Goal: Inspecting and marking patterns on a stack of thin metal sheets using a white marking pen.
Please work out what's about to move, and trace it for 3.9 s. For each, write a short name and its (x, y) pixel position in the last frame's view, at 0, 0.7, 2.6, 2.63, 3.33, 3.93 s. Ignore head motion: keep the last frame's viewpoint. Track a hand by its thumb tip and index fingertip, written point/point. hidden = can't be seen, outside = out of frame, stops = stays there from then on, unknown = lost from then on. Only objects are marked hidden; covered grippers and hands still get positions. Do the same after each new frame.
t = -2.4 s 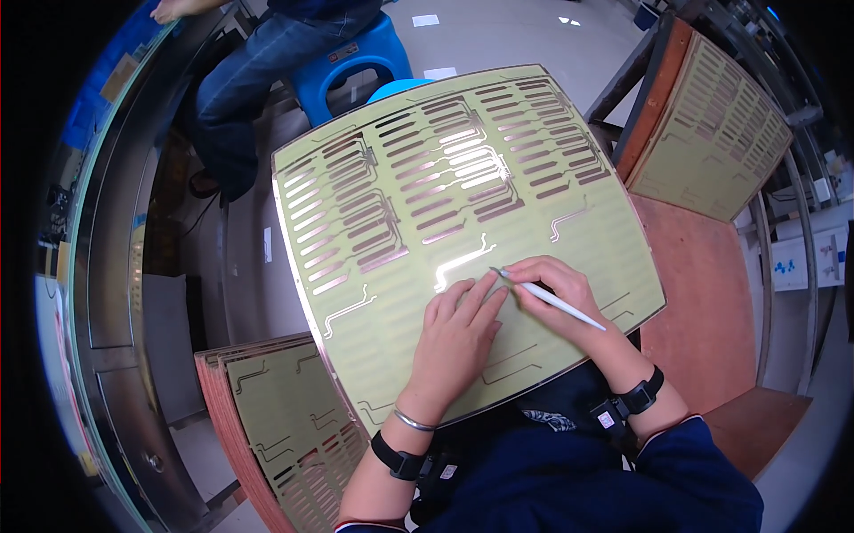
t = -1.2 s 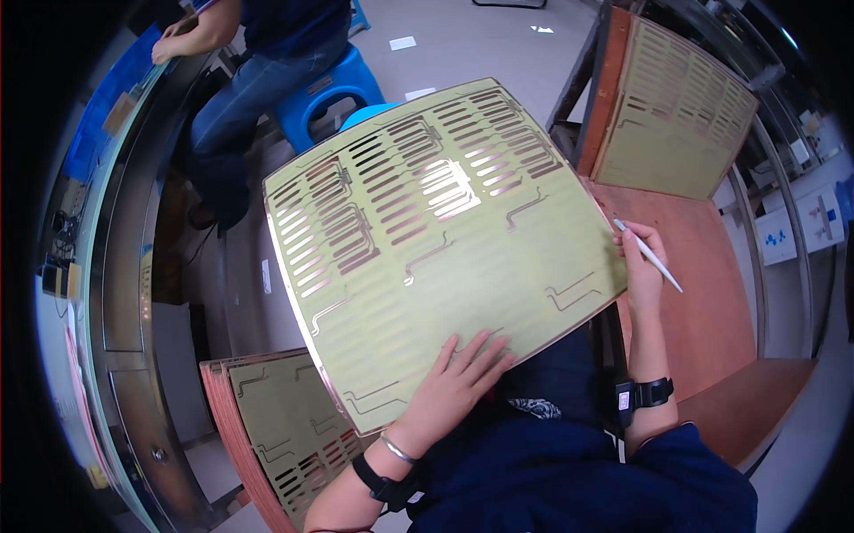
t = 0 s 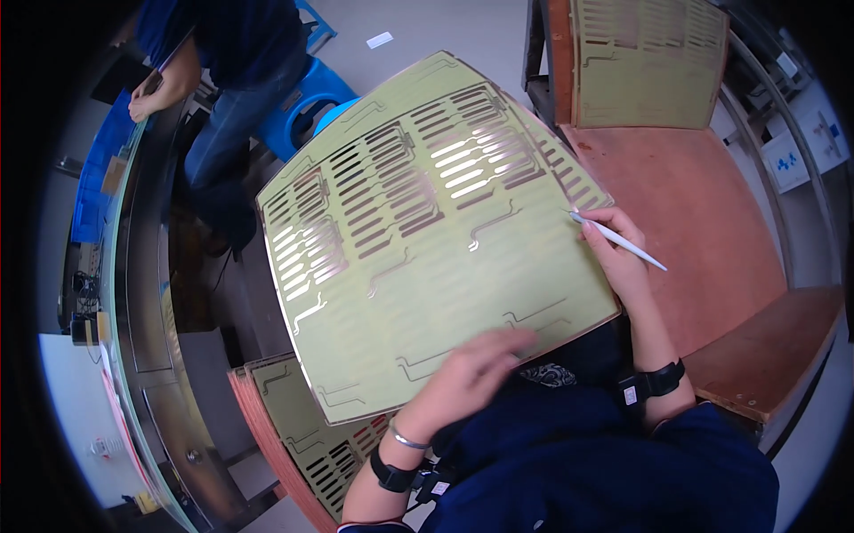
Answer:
green sheet with copper patterns: (434, 247) (427, 235) (449, 230) (450, 230) (424, 241) (406, 251)
white marking pen: (618, 240) (585, 250) (662, 217) (664, 221) (604, 243) (613, 181)
left hand: (507, 363)/(528, 334) (317, 374)/(297, 357) (488, 343)/(505, 323) (455, 326)/(468, 306) (288, 362)/(299, 362) (301, 387)/(314, 383)
right hand: (584, 222)/(583, 217) (557, 223)/(549, 208) (636, 186)/(627, 174) (638, 186)/(628, 175) (585, 212)/(579, 194) (579, 154)/(565, 152)

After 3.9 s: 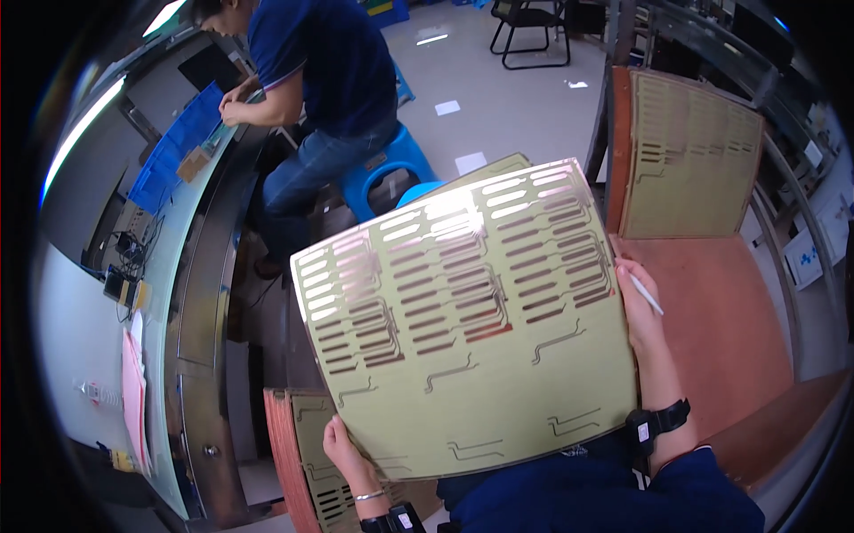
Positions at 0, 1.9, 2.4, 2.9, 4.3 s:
green sheet with copper patterns: (464, 326) (472, 351) (487, 316) (478, 311) (474, 315)
white marking pen: (643, 292) (728, 174) (725, 258) (713, 320) (660, 319)
left hand: (333, 418)/(346, 418) (299, 375)/(290, 364) (369, 404)/(374, 382) (381, 396)/(379, 381) (404, 416)/(402, 387)
right hand: (619, 267)/(608, 264) (722, 193)/(714, 179) (662, 273)/(651, 249) (699, 287)/(691, 271) (640, 294)/(638, 282)

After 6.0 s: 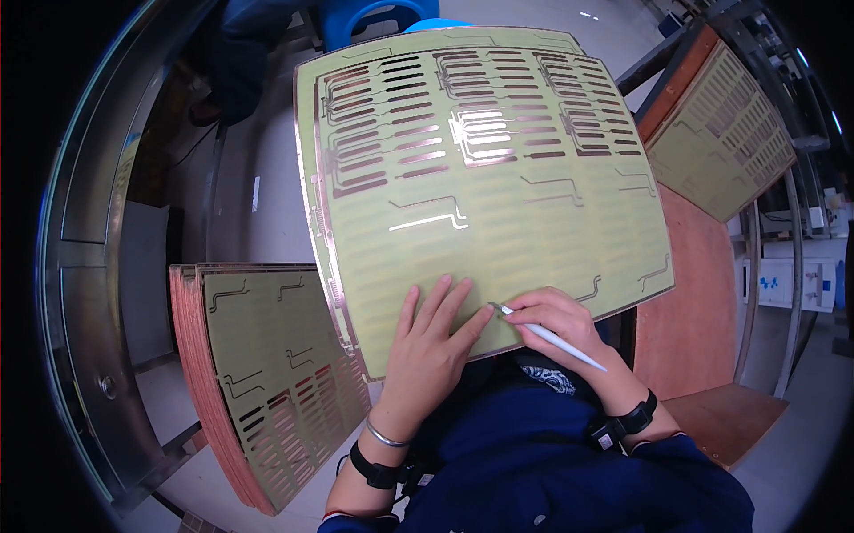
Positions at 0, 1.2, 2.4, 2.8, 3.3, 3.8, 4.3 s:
green sheet with copper patterns: hidden (525, 189) (485, 187) stops
white marking pen: (550, 337) (671, 294) (590, 315) (586, 313) (590, 304) stops
right hand: (518, 327)/(512, 317) (667, 272)/(665, 260) (568, 298)/(575, 283) (566, 295)/(573, 282) (568, 287)/(574, 269) stops

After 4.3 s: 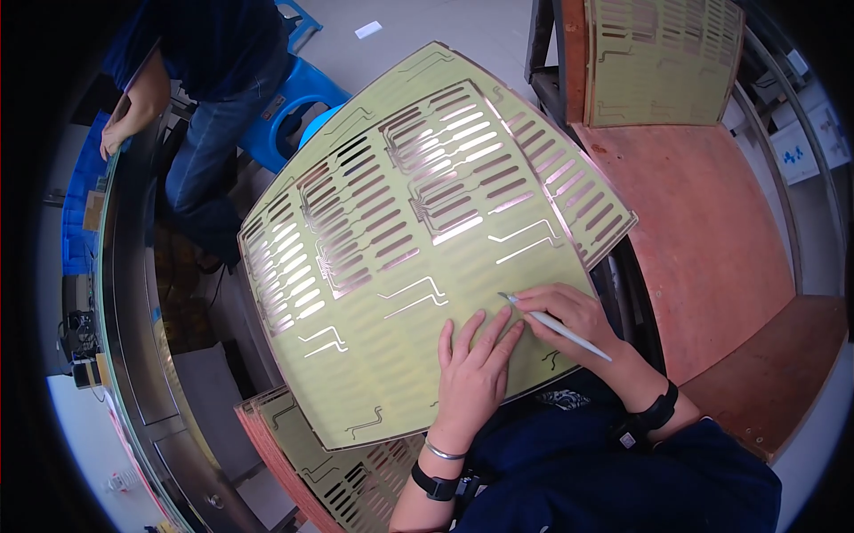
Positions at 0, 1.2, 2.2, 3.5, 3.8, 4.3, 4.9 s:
green sheet with copper patterns: (412, 263) (415, 261) (421, 253) (417, 271) (404, 275) (391, 290) (404, 295)
white marking pen: (558, 328) (565, 253) (622, 224) (609, 284) (618, 271) (597, 180) (628, 181)
left hand: (500, 358)/(519, 324) (513, 282)/(519, 246) (524, 260)/(514, 212) (292, 392)/(305, 401) (291, 414)/(308, 414) (313, 438)/(330, 433) (275, 406)/(301, 407)
right hand: (530, 318)/(524, 304) (536, 244)/(527, 232) (581, 205)/(579, 196) (590, 257)/(590, 245) (601, 243)/(603, 231) (552, 152)/(538, 153) (591, 143)/(579, 150)

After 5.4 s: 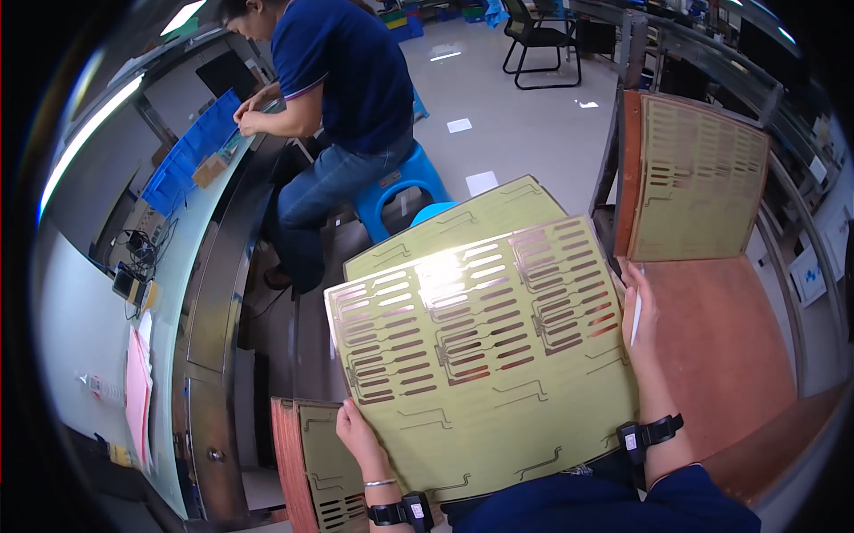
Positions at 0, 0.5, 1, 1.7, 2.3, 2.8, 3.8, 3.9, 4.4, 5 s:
green sheet with copper patterns: (487, 366) (491, 380) (497, 384) (494, 384) (479, 381) (487, 380) (506, 376) (507, 375) (509, 373) (476, 369)
white marking pen: (636, 313) (520, 330) (520, 332) (537, 328) (570, 312) (569, 311) (482, 351) (483, 351) (480, 348) (649, 288)
right hand: (626, 287)/(626, 271) (502, 326)/(493, 314) (502, 326)/(490, 315) (518, 320)/(508, 309) (550, 303)/(545, 290) (549, 301)/(544, 290) (463, 349)/(450, 338) (461, 349)/(449, 339) (460, 343)/(448, 334) (642, 265)/(636, 254)

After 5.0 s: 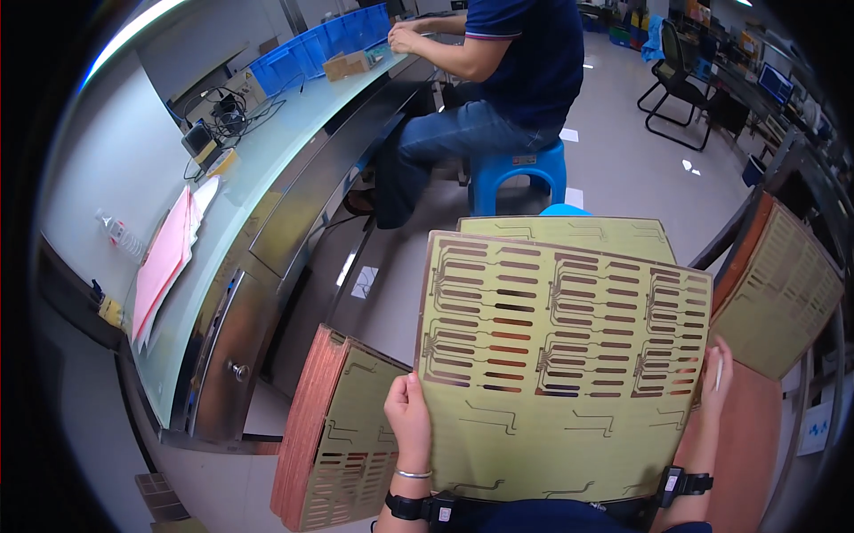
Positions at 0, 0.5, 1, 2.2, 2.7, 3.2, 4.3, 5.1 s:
green sheet with copper patterns: (558, 380) (588, 260) (606, 350) (734, 318) (773, 407) (781, 292) stops
green sheet with copper patterns: (574, 236) (574, 236) (574, 236) (574, 236) (574, 236) (574, 236) (567, 347) (552, 349)
white marking pen: (719, 370) (793, 346) hidden (783, 461) (787, 491) hidden hidden (643, 443)
left hand: (411, 374)/(421, 392) (355, 332)/(365, 315) (448, 362)/(475, 342) (643, 427)/(650, 400) (758, 463)/(801, 400) (783, 376)/(798, 331) (447, 405)/(454, 408) (436, 391)/(450, 399)
right hand: (724, 347)/(721, 336) (797, 310)/(798, 288) (784, 383)/(779, 358) (793, 423)/(790, 396) (797, 468)/(794, 464) (829, 377)/(824, 372) (785, 456)/(785, 433) (622, 437)/(623, 427)

